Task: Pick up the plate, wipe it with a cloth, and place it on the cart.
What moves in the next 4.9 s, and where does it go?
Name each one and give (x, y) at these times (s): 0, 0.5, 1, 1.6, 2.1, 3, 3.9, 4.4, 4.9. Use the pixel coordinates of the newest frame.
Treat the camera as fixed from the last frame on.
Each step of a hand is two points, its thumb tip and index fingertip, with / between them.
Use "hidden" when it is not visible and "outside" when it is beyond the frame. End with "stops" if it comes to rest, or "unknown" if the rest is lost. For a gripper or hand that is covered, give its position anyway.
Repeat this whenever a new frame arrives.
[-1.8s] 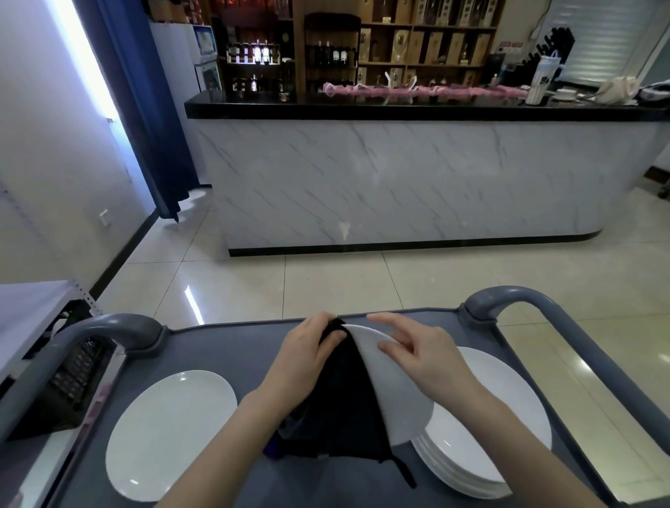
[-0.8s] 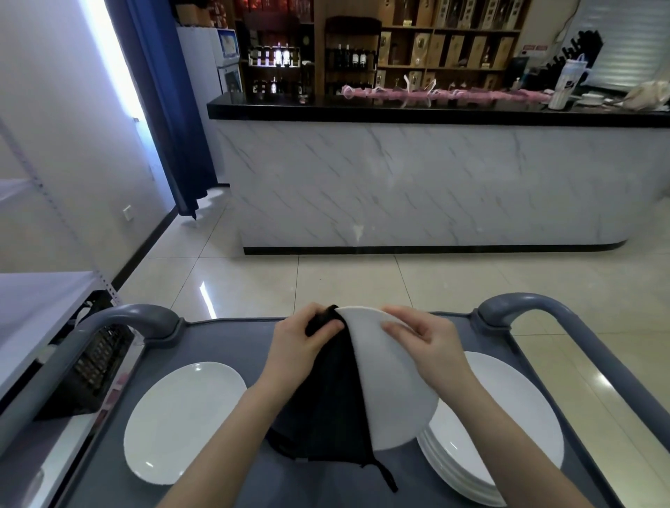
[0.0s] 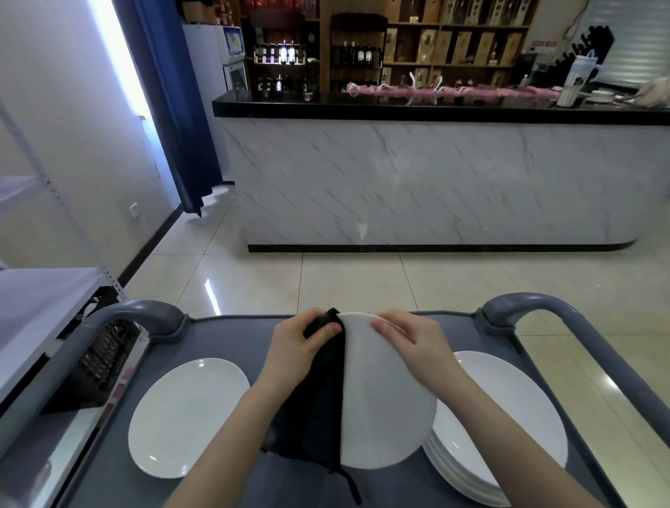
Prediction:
white round plate: (366, 390) (370, 380) (360, 361) (362, 376) (365, 388) (368, 393) (361, 365) (366, 389) (356, 356)
black and purple cloth: (311, 403) (315, 405) (309, 407) (303, 401) (301, 411) (296, 411) (305, 414) (289, 415) (308, 407)
left hand: (336, 325)/(334, 329) (327, 324)/(328, 328) (316, 327)/(311, 316) (322, 316)/(321, 321) (336, 323)/(331, 327) (332, 323)/(317, 337) (314, 318)/(311, 328) (336, 329)/(329, 334) (309, 328)/(303, 332)
right hand: (375, 320)/(366, 325) (383, 316)/(374, 320) (416, 317)/(402, 320) (386, 305)/(382, 323) (372, 316)/(369, 327) (368, 318)/(386, 341) (402, 312)/(418, 348) (360, 328)/(371, 335) (403, 309)/(411, 340)

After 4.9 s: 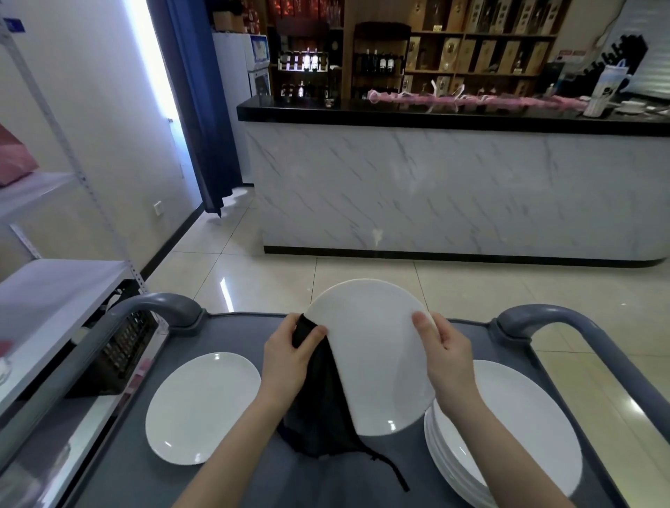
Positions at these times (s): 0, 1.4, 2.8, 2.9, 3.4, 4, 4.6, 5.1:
white round plate: (368, 356) (372, 356) (376, 372) (369, 353) (384, 388) (376, 362) (369, 340) (386, 380)
black and purple cloth: (319, 403) (329, 404) (311, 402) (319, 403) (313, 413) (315, 396) (339, 410) (313, 411)
left hand: (323, 326)/(317, 331) (324, 328)/(321, 326) (333, 318)/(328, 330) (322, 317)/(321, 324) (355, 329)/(347, 329) (332, 317)/(322, 331) (321, 334)/(324, 346) (348, 325)/(343, 326)
right hand: (416, 313)/(423, 344) (423, 323)/(417, 352) (395, 306)/(406, 333) (410, 301)/(419, 333) (389, 316)/(416, 340) (397, 306)/(403, 307) (424, 314)/(408, 321) (400, 314)/(405, 336)

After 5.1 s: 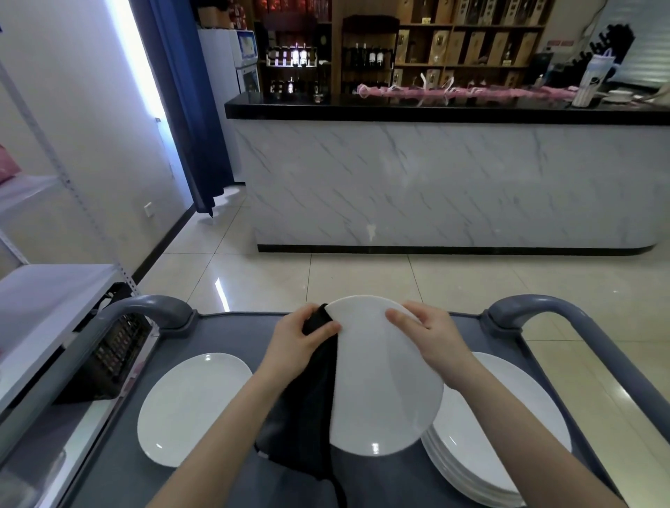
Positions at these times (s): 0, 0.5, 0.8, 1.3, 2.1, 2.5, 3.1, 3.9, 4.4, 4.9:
white round plate: (375, 375) (355, 333) (345, 331) (353, 332) (365, 336) (371, 342) (370, 343) (386, 354) (375, 332) (274, 387)
black and purple cloth: (304, 408) (330, 408) (316, 405) (312, 398) (309, 372) (315, 355) (321, 360) (321, 368) (335, 401) (335, 401)
left hand: (337, 321)/(332, 323) (309, 336)/(312, 341) (293, 324)/(301, 335) (295, 318)/(306, 333) (359, 322)/(354, 295) (374, 330)/(366, 292) (385, 338)/(381, 299) (373, 342)/(365, 305) (320, 352)/(326, 337) (228, 405)/(221, 388)
right hand: (388, 308)/(393, 330) (409, 310)/(397, 310) (360, 380)/(358, 334) (391, 369)/(355, 359) (378, 342)/(367, 345) (393, 343)/(379, 336) (395, 342)/(380, 334) (409, 353)/(394, 346) (393, 359)/(383, 352) (297, 442)/(269, 415)

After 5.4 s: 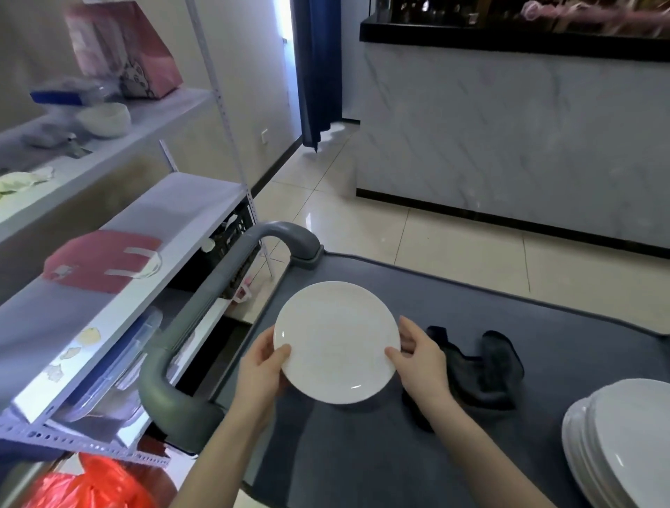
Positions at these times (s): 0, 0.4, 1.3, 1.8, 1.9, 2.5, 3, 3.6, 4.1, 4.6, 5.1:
white round plate: (337, 341) (318, 339) (326, 338) stops
black and purple cloth: (471, 375) (471, 375) (471, 375) (471, 375) (471, 375) (471, 375) (471, 375) (471, 375) (471, 375) (452, 395) (460, 382)
white round plate: (641, 445) (641, 445) (641, 445) (641, 445) (641, 445) (641, 445) (623, 454) (612, 425) (547, 388) (577, 416) (560, 404)
left hand: (288, 349)/(288, 327) (273, 342)/(274, 330) (281, 336)/(278, 332) (303, 332)/(298, 314) (340, 327)/(344, 313) (622, 419)/(612, 396) (611, 438)/(614, 414) (587, 409)/(595, 385) (511, 357)/(519, 341) (511, 354)/(513, 333) (502, 321)/(495, 319)
right hand: (392, 354)/(386, 322) (368, 352)/(368, 321) (373, 353)/(373, 323) (393, 338)/(395, 322) (427, 331)/(424, 319) outside outside outside (652, 410)/(644, 386) outside outside

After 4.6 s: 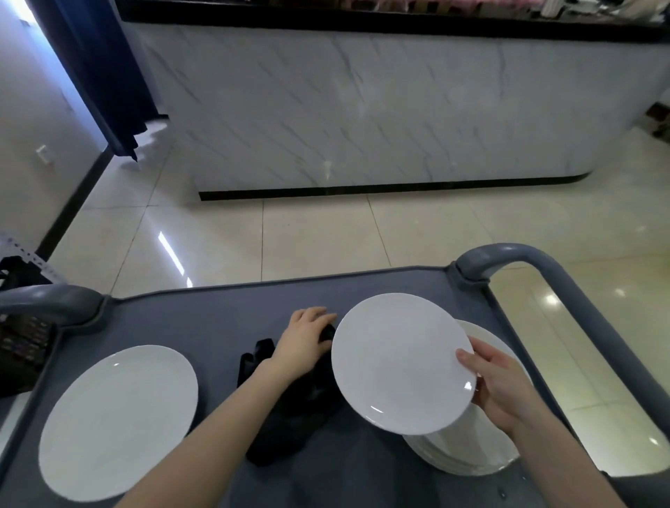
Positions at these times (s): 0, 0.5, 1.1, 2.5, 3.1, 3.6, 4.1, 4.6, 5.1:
black and purple cloth: (293, 403) (278, 400) (297, 400) (319, 368) (310, 354) (292, 366) (315, 374) (295, 376) (309, 418)
white round plate: (403, 363) (388, 363) (352, 337) (349, 316) (361, 307) (338, 330) (364, 303) (332, 337) (361, 376)
left hand: (333, 338)/(333, 315) (303, 320)/(293, 322) (349, 387)/(362, 399) (382, 393)/(385, 341) (347, 369)/(347, 321) (372, 337)/(381, 288) (371, 389)/(373, 338) (369, 341)/(370, 293) (317, 314)/(327, 299)
right hand: (456, 352)/(452, 339) (443, 347)/(438, 333) (412, 332)/(407, 313) (411, 323)/(404, 301) (419, 310)/(420, 287) (395, 332)/(387, 306) (425, 307)/(428, 280) (393, 340)/(384, 312) (395, 344)/(369, 325)

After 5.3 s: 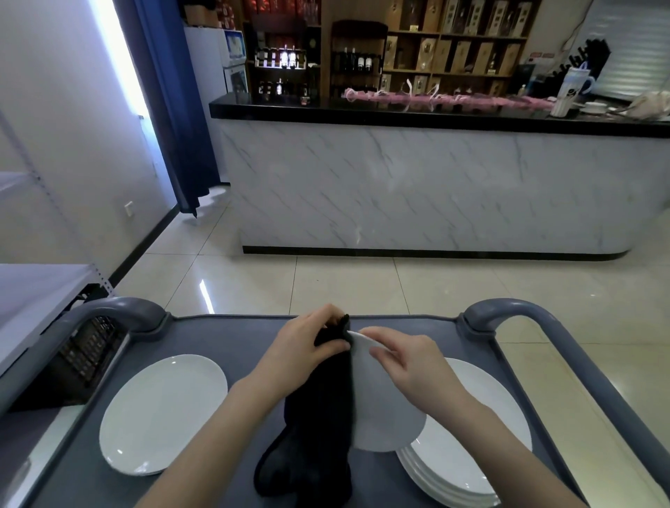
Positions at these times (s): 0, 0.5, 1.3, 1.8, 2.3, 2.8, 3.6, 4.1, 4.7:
black and purple cloth: (316, 414) (304, 419) (294, 414) (287, 414) (290, 412) (282, 407) (285, 415) (286, 418) (289, 421)
white round plate: (372, 391) (362, 389) (354, 368) (358, 394) (355, 370) (347, 354) (348, 366) (352, 402) (342, 346)
left hand: (345, 342)/(344, 327) (322, 335)/(325, 327) (306, 319)/(304, 323) (335, 329)/(325, 331) (307, 321)/(303, 328) (298, 306)/(292, 321) (301, 316)/(298, 319) (328, 334)/(331, 320) (281, 326)/(281, 316)
right hand: (373, 348)/(356, 333) (368, 330)/(359, 326) (386, 316)/(381, 306) (352, 328)/(351, 337) (379, 316)/(383, 335) (397, 315)/(387, 336) (369, 306)/(372, 327) (354, 331)/(351, 343) (393, 315)/(391, 321)

